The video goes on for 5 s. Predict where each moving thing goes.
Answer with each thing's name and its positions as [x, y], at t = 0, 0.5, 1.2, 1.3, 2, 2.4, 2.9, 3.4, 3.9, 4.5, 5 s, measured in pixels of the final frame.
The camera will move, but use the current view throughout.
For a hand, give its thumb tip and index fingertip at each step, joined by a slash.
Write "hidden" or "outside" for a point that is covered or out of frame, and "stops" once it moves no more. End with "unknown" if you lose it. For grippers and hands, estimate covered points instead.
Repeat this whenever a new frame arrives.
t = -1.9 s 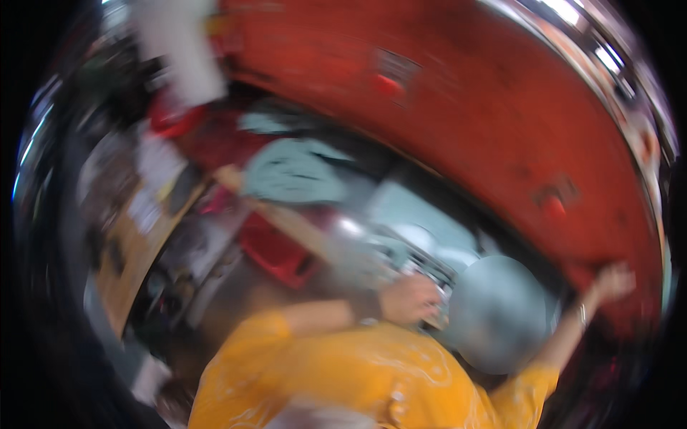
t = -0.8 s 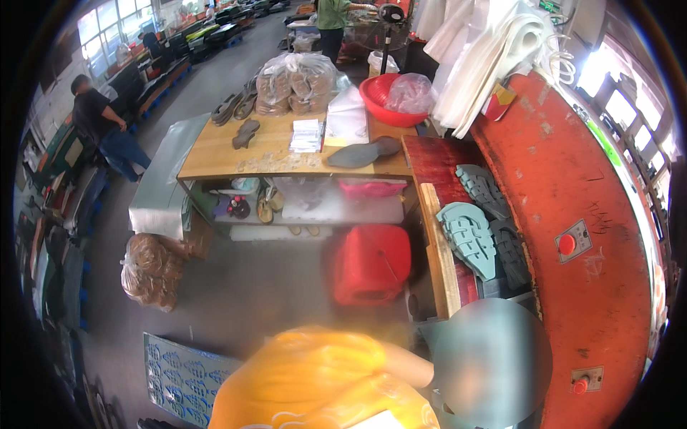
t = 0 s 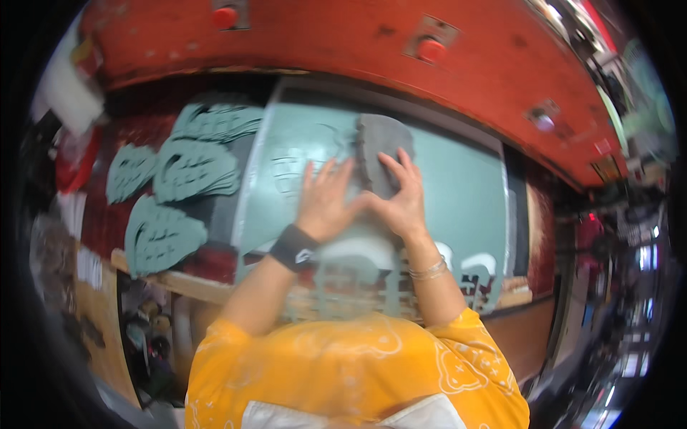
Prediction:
grey sole-shaped cutting die: [383, 153] [435, 168] [437, 184] [437, 184] [437, 184] [437, 184] [427, 135] [469, 145] [485, 159] [476, 152] [478, 170]
large green layered sheet: [370, 214] [379, 207] [376, 217] [381, 214] [396, 232] [397, 224] [400, 176] [390, 172] [389, 167] [389, 167] [396, 183]
left hand: [366, 198]/[347, 161] [359, 200]/[341, 169] [359, 271]/[356, 270] [362, 260]/[358, 257] [343, 244]/[333, 245] [344, 245]/[334, 245] [404, 171]/[399, 143] [414, 182]/[405, 135] [435, 191]/[442, 151] [420, 197]/[420, 179] [362, 224]/[369, 216]
right hand: [369, 197]/[385, 158] [419, 201]/[427, 172] [547, 156]/[571, 163] [559, 135]/[584, 150] [398, 267]/[411, 253] [402, 268]/[411, 252] [400, 167]/[422, 137] [466, 163]/[466, 140] [473, 174]/[486, 154] [461, 176]/[473, 156] [523, 158]/[547, 157]

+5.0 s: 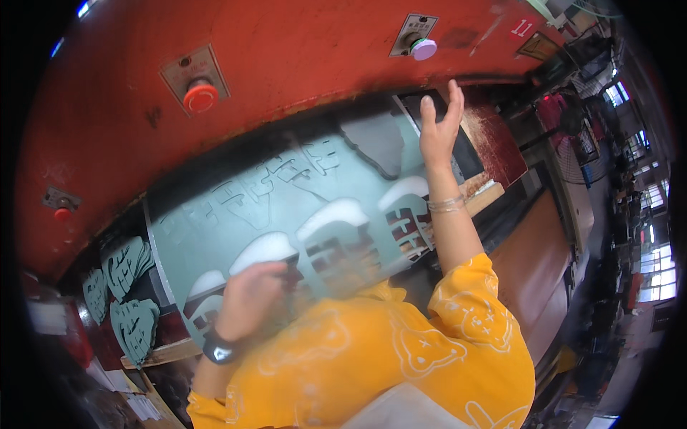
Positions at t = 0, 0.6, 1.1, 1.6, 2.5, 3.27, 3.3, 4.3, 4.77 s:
grey sole-shaped cutting die: [377, 143] hidden hidden hidden hidden [500, 244] [502, 246] [507, 253] [507, 253]
large green layered sheet: [295, 214] [256, 225] [266, 224] [271, 233] [363, 310] [363, 310] [363, 310] [359, 324] [357, 315]
bunch of green cut shoe pieces: hidden hidden hidden hidden hidden [413, 268] [413, 268] [406, 282] [363, 249]
left hand: [280, 281]/[286, 266] [299, 219]/[294, 221] [312, 220]/[301, 221] [337, 268]/[327, 263] [458, 226]/[438, 199] [229, 428]/[212, 421] [232, 426]/[216, 418] [447, 354]/[466, 320] [418, 291]/[431, 271]
right hand: [420, 99]/[450, 80] [449, 84]/[463, 69] [424, 159]/[429, 141] [437, 158]/[444, 135] [446, 212]/[445, 181] [486, 264]/[492, 240] [488, 266]/[495, 242] [483, 319]/[462, 312] [482, 317]/[483, 306]

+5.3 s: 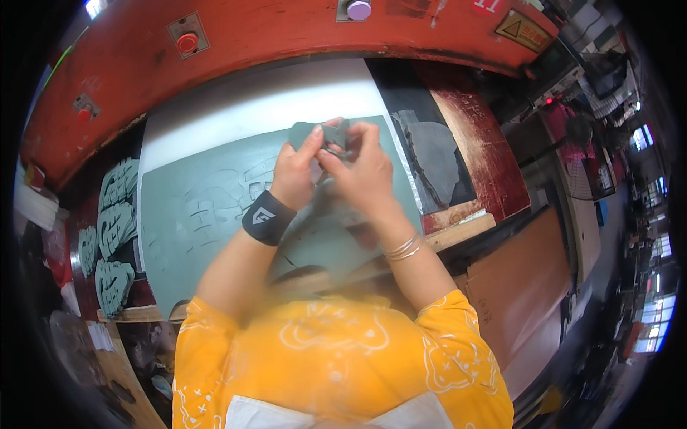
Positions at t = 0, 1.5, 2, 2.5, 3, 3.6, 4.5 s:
large green layered sheet: [274, 220] [274, 220] [262, 217] [258, 221] [248, 220] [248, 220] [255, 219]
bunch of green cut shoe pieces: [263, 182] [260, 155] [167, 106] hidden hidden hidden hidden
bunch of green cut shoe pieces: [209, 209] [209, 209] [209, 209] [205, 215] [180, 174] [183, 175] hidden
left hand: [318, 127]/[339, 121] [238, 122]/[263, 121] [172, 93]/[184, 79] [233, 259]/[256, 236] [166, 146]/[199, 147] [178, 153]/[203, 148] [56, 104]/[72, 89]
right hand: [317, 155]/[351, 134] [276, 180]/[276, 171] [310, 210]/[313, 207] [307, 204]/[311, 201] [256, 197]/[252, 177] [203, 188]/[216, 171] [239, 235]/[241, 227]

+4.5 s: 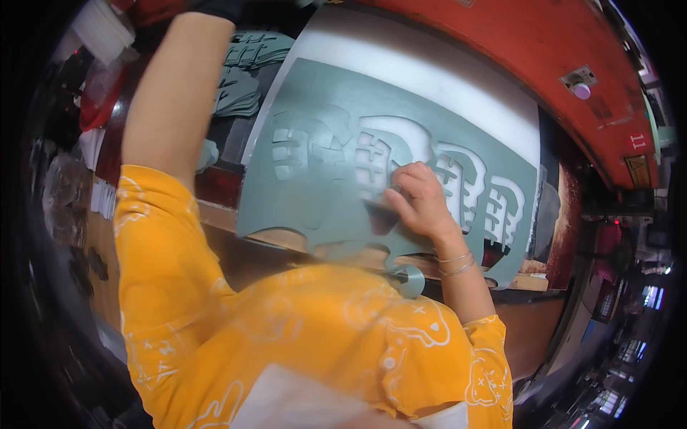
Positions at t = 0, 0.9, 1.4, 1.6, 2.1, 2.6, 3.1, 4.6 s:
large green layered sheet: [386, 177] [392, 172] [390, 178] [390, 178] [390, 178] [390, 178] [398, 164] outside
bunch of green cut shoe pieces: [306, 150] [307, 152] [292, 80] [306, 66] [204, 13] [110, 77] hidden hidden
left hand: outside [307, 168]/[333, 148] [265, 66]/[295, 57] [299, 54]/[313, 43] outside [108, 52]/[108, 56] [255, 197]/[238, 160] [501, 424]/[499, 424]
right hand: [392, 193]/[398, 186] [393, 189]/[401, 184] [299, 93]/[323, 76] [312, 88]/[332, 81] [338, 168]/[344, 157] [438, 165]/[442, 159] [514, 250]/[532, 242] outside

